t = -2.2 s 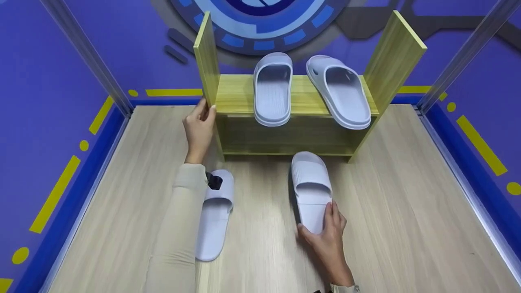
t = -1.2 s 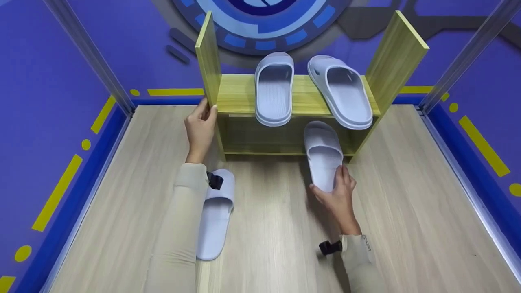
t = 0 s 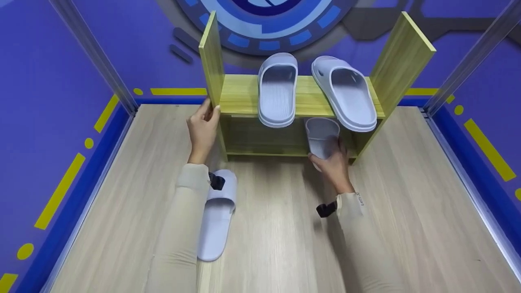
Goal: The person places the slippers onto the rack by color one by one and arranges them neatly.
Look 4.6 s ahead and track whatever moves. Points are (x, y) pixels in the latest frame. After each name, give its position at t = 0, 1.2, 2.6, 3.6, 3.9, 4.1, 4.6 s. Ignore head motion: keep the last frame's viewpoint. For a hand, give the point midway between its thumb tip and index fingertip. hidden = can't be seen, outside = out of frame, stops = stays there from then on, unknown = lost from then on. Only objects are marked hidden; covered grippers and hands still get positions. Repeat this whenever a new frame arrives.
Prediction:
left hand: (220, 105) (219, 105) (220, 105) (216, 108) (215, 121) (216, 135) (219, 164)
right hand: (325, 149) (320, 152) (317, 152) (361, 141) (386, 128) (398, 119) (401, 103)

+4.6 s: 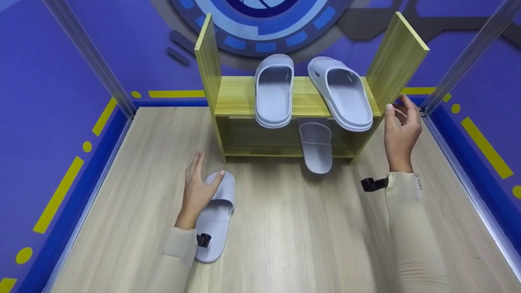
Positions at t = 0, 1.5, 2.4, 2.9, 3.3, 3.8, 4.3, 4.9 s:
light lavender slide slipper: (215, 216) (215, 216) (214, 216) (217, 214) (220, 211) (229, 206) (245, 189) (260, 164)
left hand: (217, 166) (214, 222) (212, 226) (214, 225) (217, 223) (226, 216) (242, 200) (257, 175)
right hand: (397, 102) (386, 105) stops

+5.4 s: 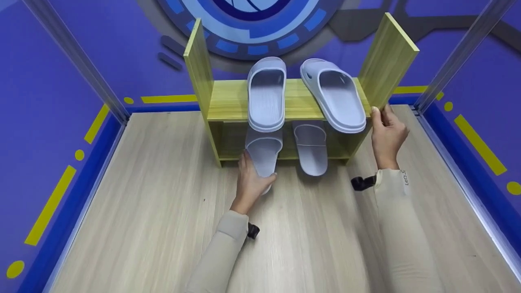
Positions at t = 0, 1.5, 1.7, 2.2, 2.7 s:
light lavender slide slipper: (264, 154) (267, 145) stops
left hand: (263, 165) (270, 160) (270, 162) (272, 158) (273, 158)

